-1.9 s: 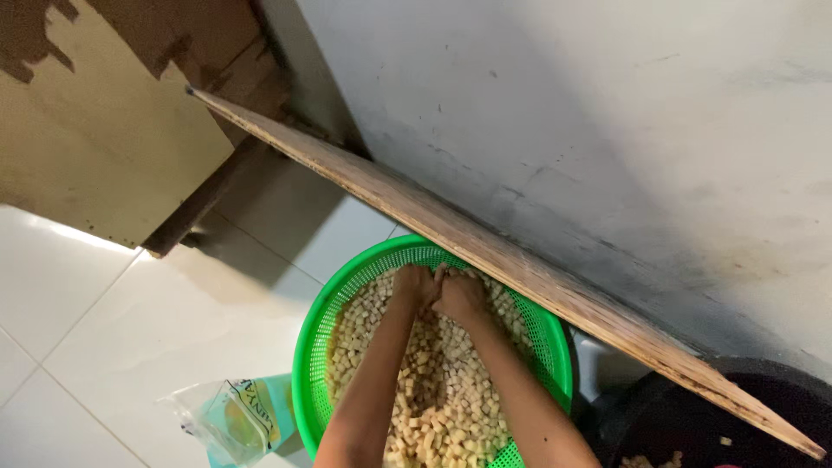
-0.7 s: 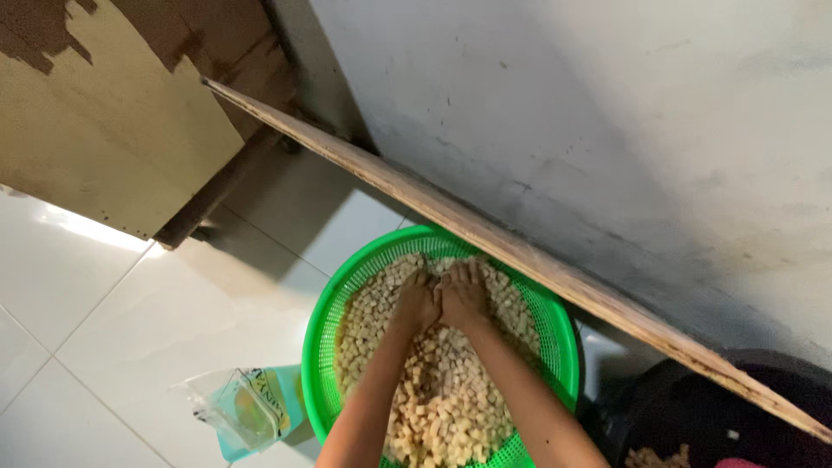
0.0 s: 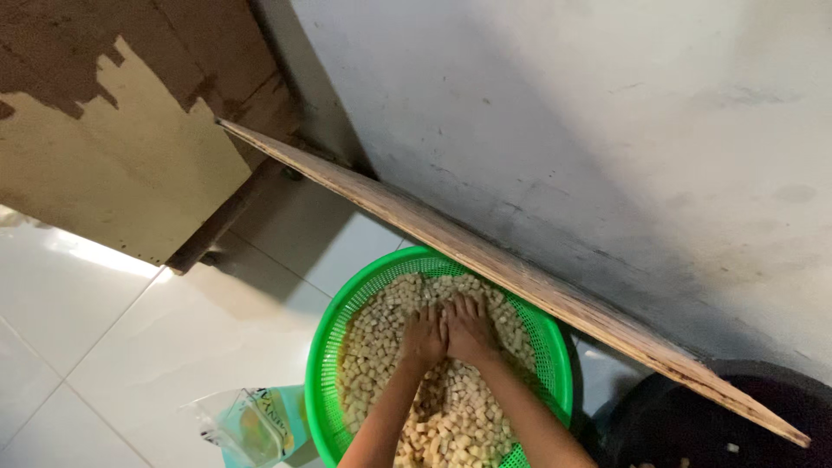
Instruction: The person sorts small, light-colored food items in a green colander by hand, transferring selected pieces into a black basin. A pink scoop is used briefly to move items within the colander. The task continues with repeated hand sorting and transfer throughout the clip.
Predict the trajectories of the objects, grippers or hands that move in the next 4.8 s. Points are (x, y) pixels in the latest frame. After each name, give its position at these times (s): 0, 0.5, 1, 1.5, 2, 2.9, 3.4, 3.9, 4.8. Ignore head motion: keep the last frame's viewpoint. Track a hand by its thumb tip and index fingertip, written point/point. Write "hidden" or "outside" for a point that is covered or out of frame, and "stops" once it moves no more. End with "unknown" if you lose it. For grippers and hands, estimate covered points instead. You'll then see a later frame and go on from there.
handful of pale food cubes: (445, 322) (451, 361) outside outside hidden hidden hidden hidden hidden
left hand: (444, 322)/(435, 307) (448, 352)/(443, 338) outside/(681, 444) (636, 454)/(648, 429) (394, 303)/(396, 288) (418, 279)/(400, 284) (415, 291)/(406, 278) (416, 273)/(396, 305) (420, 271)/(397, 272)
right hand: (440, 327)/(445, 294) (444, 363)/(449, 345) outside/(675, 461) outside (414, 296)/(423, 271) (415, 308)/(421, 274) (414, 291)/(418, 283) (406, 305)/(420, 272) (400, 303)/(415, 276)

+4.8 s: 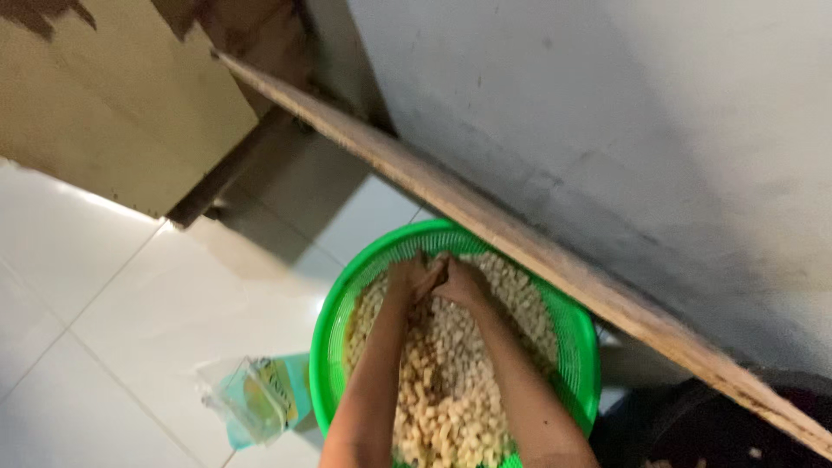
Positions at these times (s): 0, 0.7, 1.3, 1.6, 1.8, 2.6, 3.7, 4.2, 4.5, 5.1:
handful of pale food cubes: (433, 269) (434, 270) (469, 317) (578, 382) (708, 463) outside hidden hidden hidden hidden
left hand: (447, 257)/(421, 256) (440, 293)/(437, 265) (478, 330)/(445, 305) (611, 420)/(557, 399) outside/(677, 452) (495, 408)/(492, 382) (492, 265)/(494, 258) (497, 265)/(486, 269) (499, 268)/(487, 274) (505, 273)/(484, 270)
right hand: (424, 290)/(440, 262) (427, 297)/(451, 249) (464, 332)/(474, 305) (569, 392)/(560, 391) (684, 466)/(679, 445) (517, 431)/(520, 404) (487, 289)/(510, 259) (485, 295)/(498, 279) (480, 301)/(499, 271) (482, 303)/(492, 287)

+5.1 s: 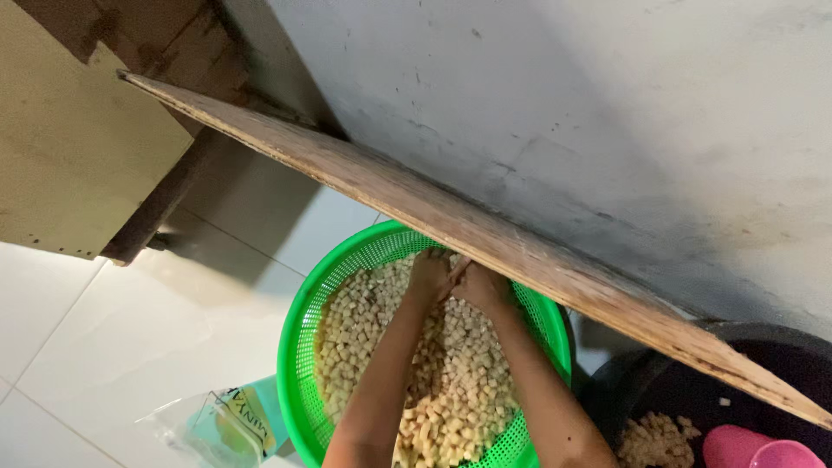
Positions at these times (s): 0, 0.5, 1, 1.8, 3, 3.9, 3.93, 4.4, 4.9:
handful of pale food cubes: (456, 268) (459, 275) (456, 275) (460, 276) (499, 326) (708, 422) (708, 422) (708, 422) hidden
left hand: (469, 261)/(450, 259) (472, 279)/(447, 271) (465, 281)/(450, 261) (482, 294)/(446, 290) (485, 291)/(470, 295) (481, 312)/(462, 290) (479, 317)/(462, 290) (426, 293)/(418, 273) (417, 296)/(408, 276)
right hand: (448, 295)/(458, 277) (451, 288)/(465, 279) (455, 298)/(467, 264) (461, 297)/(474, 282) (483, 342)/(497, 312) (484, 312)/(488, 292) (477, 304)/(479, 286) (441, 313)/(461, 290) (397, 268)/(398, 256)

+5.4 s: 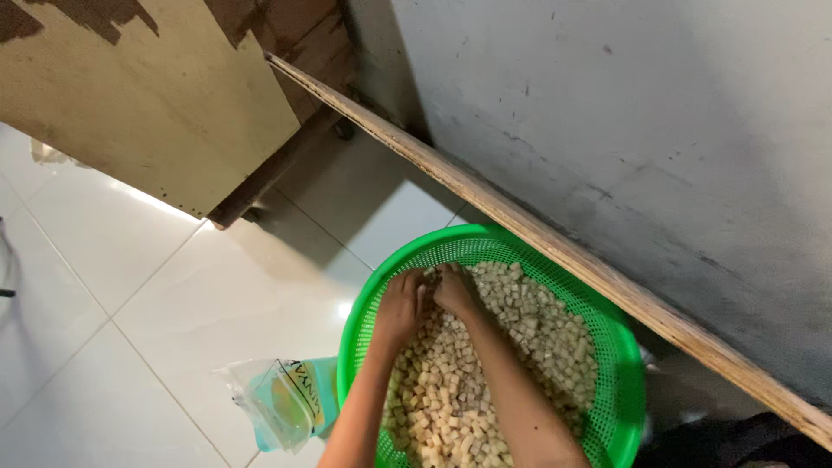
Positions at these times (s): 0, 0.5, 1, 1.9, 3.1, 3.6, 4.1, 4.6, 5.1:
handful of pale food cubes: (429, 282) (436, 289) (425, 289) (419, 300) (407, 311) (416, 328) (427, 367) outside outside
left hand: (422, 288)/(419, 270) (449, 283)/(426, 271) (434, 292)/(412, 273) (426, 298)/(406, 284) (422, 318)/(396, 297) (431, 321)/(407, 307) (438, 362)/(416, 339) outside/(671, 435) outside
right hand: (435, 286)/(442, 266) (434, 284)/(436, 267) (427, 292)/(429, 277) (424, 306)/(427, 294) (399, 303)/(419, 302) (412, 300)/(429, 319) (427, 399)/(433, 337) outside/(677, 448) outside

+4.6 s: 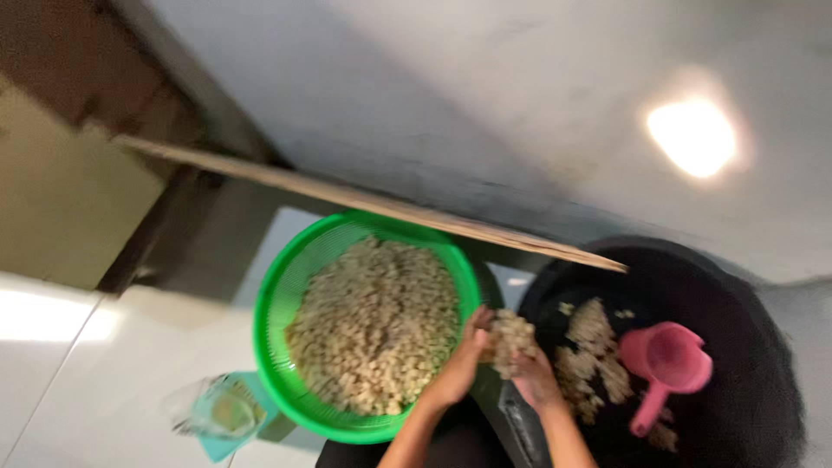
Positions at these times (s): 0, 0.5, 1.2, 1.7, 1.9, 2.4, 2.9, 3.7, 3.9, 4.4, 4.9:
handful of pale food cubes: (511, 341) (599, 389) hidden hidden hidden hidden hidden hidden hidden hidden hidden
left hand: (480, 331)/(481, 307) (587, 364)/(579, 343) (498, 358)/(498, 343) (385, 370)/(379, 355) (386, 369)/(384, 356) (403, 365)/(404, 358) (418, 370)/(413, 374) outside outside (401, 334)/(396, 314) (399, 366)/(391, 344)
right hand: (517, 353)/(511, 329) (600, 363)/(596, 345) (540, 359)/(550, 334) (418, 335)/(416, 328) (416, 332)/(417, 328) (414, 318)/(417, 314) (418, 328)/(426, 325) outside outside (422, 360)/(430, 356) (397, 357)/(419, 326)

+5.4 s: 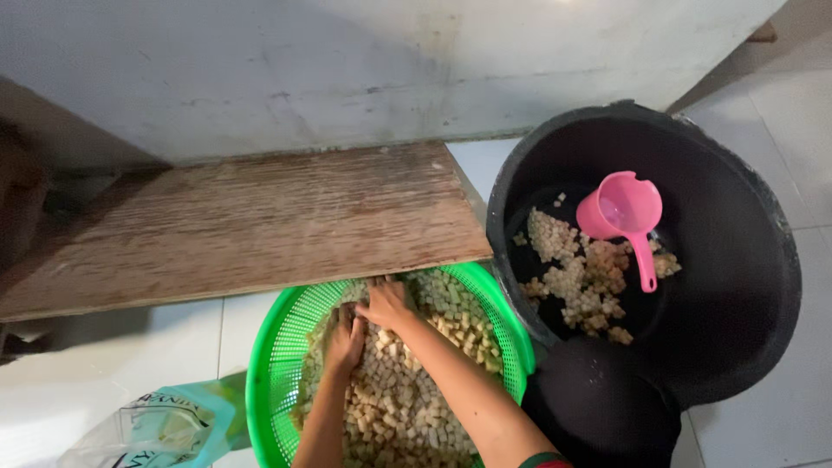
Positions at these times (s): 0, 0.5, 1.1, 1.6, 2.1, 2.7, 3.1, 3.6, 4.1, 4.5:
left hand: (360, 315)/(353, 303) (360, 324)/(354, 310) (361, 320)/(352, 309) (365, 313)/(350, 299) (363, 320)/(354, 309) (361, 314)/(353, 304) (365, 313)/(355, 301) (368, 322)/(356, 307) (370, 330)/(361, 315) (374, 354)/(364, 340)
right hand: (357, 306)/(371, 270) (356, 311)/(370, 274) (363, 309)/(375, 277) (363, 306)/(378, 271) (408, 309)/(404, 290) (436, 330)/(446, 327) (423, 320)/(435, 319) (422, 342)/(436, 339) (385, 326)/(387, 315) (374, 345)/(380, 328)

